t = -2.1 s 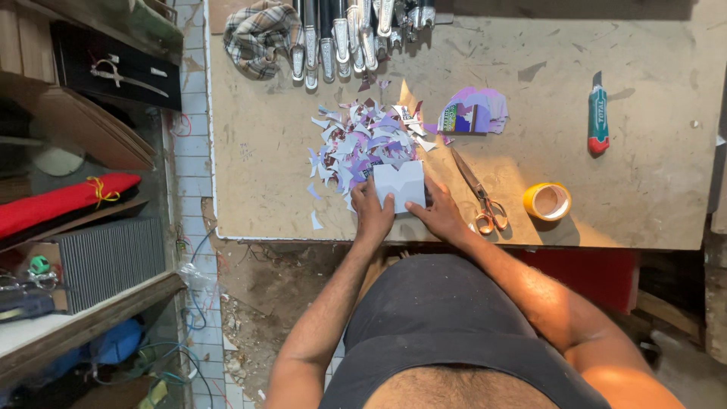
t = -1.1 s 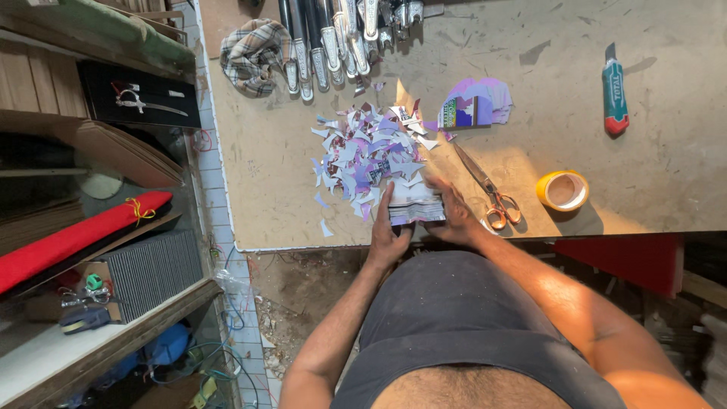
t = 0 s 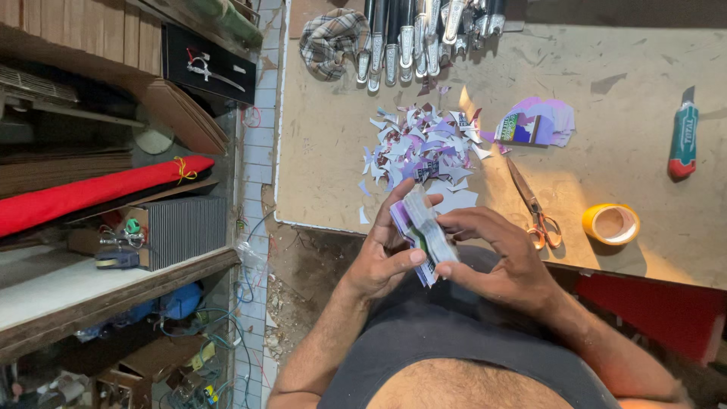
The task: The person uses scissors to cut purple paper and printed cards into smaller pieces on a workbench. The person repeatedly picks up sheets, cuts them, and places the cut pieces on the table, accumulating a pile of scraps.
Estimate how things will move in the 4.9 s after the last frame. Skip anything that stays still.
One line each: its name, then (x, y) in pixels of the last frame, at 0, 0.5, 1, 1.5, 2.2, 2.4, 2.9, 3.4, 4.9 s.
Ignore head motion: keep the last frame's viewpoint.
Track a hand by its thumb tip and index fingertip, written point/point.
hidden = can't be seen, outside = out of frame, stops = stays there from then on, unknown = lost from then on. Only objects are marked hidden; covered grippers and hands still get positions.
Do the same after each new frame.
stack of printed cards: (424, 235) (384, 227) (368, 224) (362, 219) (404, 213) (401, 230) (406, 249) (424, 253) (460, 212)
brown printed card with white lettering: (457, 201) (457, 201) (452, 212) (463, 197) (423, 201) (416, 218) (420, 233) (439, 243) (463, 208)
left hand: (421, 256)/(410, 180) (376, 220)/(384, 177) (363, 209)/(366, 183) (361, 204)/(360, 181) (424, 199)/(426, 158) (404, 210)/(421, 166) (405, 218)/(429, 186) (437, 241)/(457, 177) (443, 217)/(434, 210)
right hand: (444, 270)/(443, 218) (481, 201)/(481, 181) (457, 231)/(477, 208) (466, 221)/(477, 207) (436, 255)/(428, 221) (420, 293)/(420, 249) (426, 295)/(421, 253) (423, 292)/(430, 238) (478, 213)/(491, 201)

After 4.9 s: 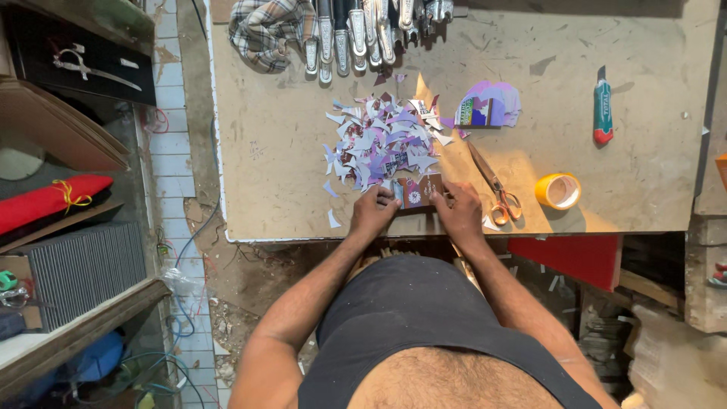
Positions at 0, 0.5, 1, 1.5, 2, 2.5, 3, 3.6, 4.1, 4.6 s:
large metal scissors: (495, 186) (495, 186) (495, 186) (495, 186) (495, 186) (495, 186) (495, 186) (488, 184) (487, 202) (502, 242)
brown printed card with white lettering: (417, 191) (416, 193) (413, 194) (416, 195) (421, 194) (417, 192) (418, 191) (422, 183) (446, 210) (479, 232)
left hand: (399, 202)/(389, 196) (400, 202)/(388, 195) (400, 201)/(389, 195) (404, 200)/(391, 194) (405, 200)/(409, 176) (405, 199)/(412, 190) (411, 198)/(407, 180) (415, 172)/(416, 161) (443, 190)/(449, 180) (479, 208)/(471, 210)
right hand: (434, 193)/(443, 180) (434, 199)/(442, 183) (436, 196)/(440, 182) (433, 198)/(439, 184) (439, 199)/(440, 186) (431, 201)/(423, 190) (430, 199)/(429, 190) (481, 203)/(489, 188) (485, 245)/(477, 240) (478, 288)/(468, 243)

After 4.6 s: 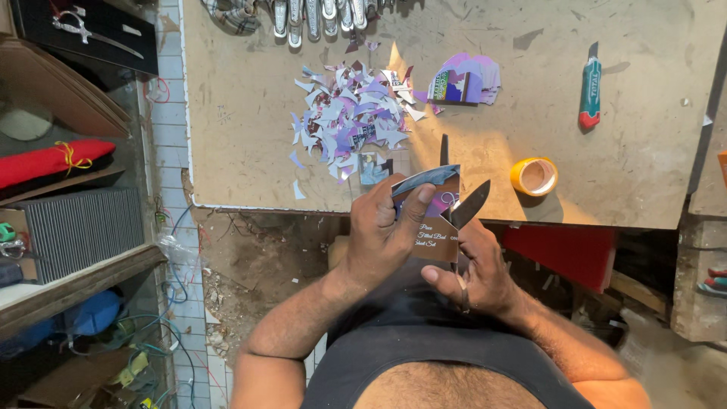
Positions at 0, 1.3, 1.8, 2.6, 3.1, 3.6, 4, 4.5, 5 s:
large metal scissors: (453, 227) (441, 225) (460, 192) (430, 213) (433, 214) (432, 221) (427, 212) (441, 164) (443, 169)
brown printed card with white lettering: (429, 216) (402, 239) (407, 214) (391, 183) (387, 181) (387, 191) (394, 187) (394, 160) (463, 83)
left hand: (429, 190)/(425, 191) (421, 211)/(427, 224) (401, 190)/(417, 187) (408, 182)/(414, 172) (405, 181)/(411, 169) (405, 197)/(413, 186) (404, 190)/(408, 195) (394, 160)/(400, 151) (366, 161)/(356, 148)
right hand: (427, 274)/(426, 226) (446, 261)/(442, 248) (438, 237)/(440, 224) (416, 264)/(424, 218) (430, 251)/(438, 236) (438, 256)/(440, 237) (433, 239)/(439, 225) (443, 186)/(450, 176) (469, 121)/(488, 99)

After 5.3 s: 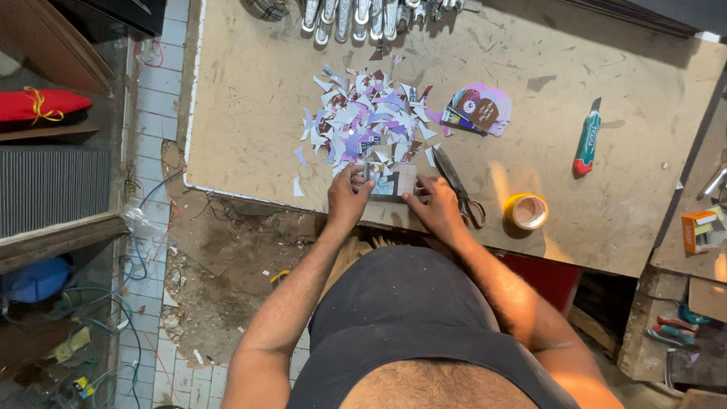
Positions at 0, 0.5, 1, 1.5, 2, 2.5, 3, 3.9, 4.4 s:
large metal scissors: (460, 191) (460, 191) (460, 191) (460, 191) (460, 191) (460, 191) (459, 202) (474, 235) (463, 238)
blue and grey printed card: (391, 178) (386, 181) (384, 182) (392, 184) (407, 183) (418, 162) (427, 177) (492, 214) (453, 226)
left hand: (370, 183)/(360, 170) (371, 183)/(361, 169) (372, 184)/(362, 170) (376, 188)/(381, 169) (386, 186)/(391, 169) (397, 150)/(402, 150) (402, 171)/(411, 170) (441, 207)/(439, 202) (432, 220)/(440, 225)
right hand: (405, 196)/(417, 175) (406, 195)/(414, 177) (402, 196)/(407, 180) (412, 188)/(414, 176) (408, 186)/(410, 178) (429, 193)/(434, 178) (448, 227)/(448, 224) (426, 268)/(425, 239) (439, 272)/(440, 252)

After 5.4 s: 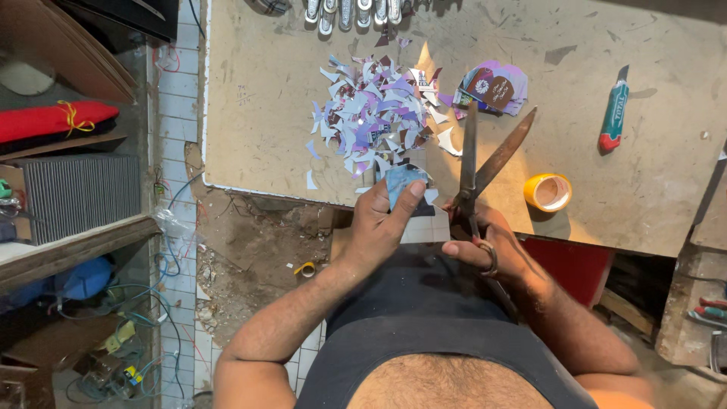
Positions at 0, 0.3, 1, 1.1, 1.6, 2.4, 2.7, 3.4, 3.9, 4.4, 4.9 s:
large metal scissors: (467, 199) (475, 195) (450, 216) (448, 216) (450, 219) (454, 215) (449, 204) (470, 186) (483, 174) stops
blue and grey printed card: (413, 202) (423, 212) (407, 182) (406, 182) (405, 186) (411, 188) (407, 176) (433, 139) (501, 75) stops
left hand: (418, 187)/(429, 186) (427, 213)/(432, 208) (423, 183)/(430, 184) (423, 183)/(430, 182) (425, 189)/(429, 193) (431, 200)/(423, 212) (421, 188)/(420, 194) (437, 150)/(426, 163) (379, 160)/(368, 151) (392, 163)/(379, 149) (399, 157)/(386, 141)
right hand: (449, 246)/(441, 211) (449, 234)/(446, 220) (427, 268)/(436, 230) (429, 266)/(436, 232) (439, 253)/(444, 236) (439, 254)/(450, 226) (441, 238)/(450, 230) (460, 161)/(460, 143) (473, 138)/(487, 125) (426, 174)/(440, 152) (425, 170)/(441, 152)

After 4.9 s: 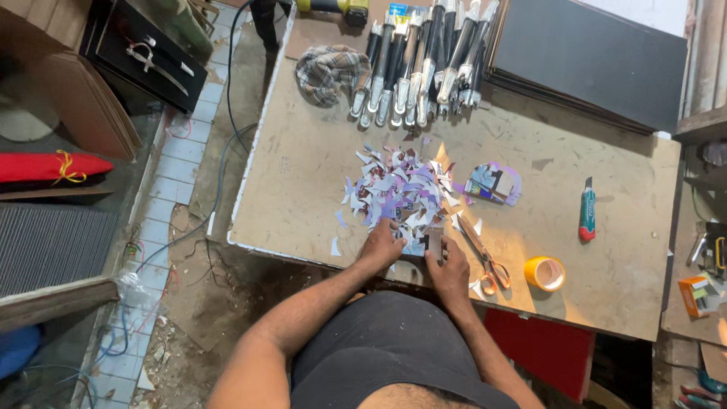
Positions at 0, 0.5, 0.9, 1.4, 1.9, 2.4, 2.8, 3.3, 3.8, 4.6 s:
blue and grey printed card: (421, 241) (422, 244) (422, 245) (422, 245) (420, 243) (422, 242) (424, 244) (431, 237) (425, 236) (453, 207)
left hand: (404, 239)/(393, 226) (409, 240)/(395, 226) (412, 240)/(398, 225) (410, 239)/(397, 224) (409, 240)/(396, 225) (405, 240)/(393, 225) (406, 242)/(395, 224) (410, 241)/(421, 229) (408, 239)/(420, 226) (448, 197)/(449, 194)
right hand: (428, 251)/(441, 238) (431, 249)/(447, 237) (428, 255)/(440, 240) (425, 256)/(440, 241) (432, 250)/(440, 236) (437, 245)/(443, 234) (438, 240)/(446, 227) (436, 245)/(435, 231) (426, 244)/(430, 232) (454, 238)/(466, 217)

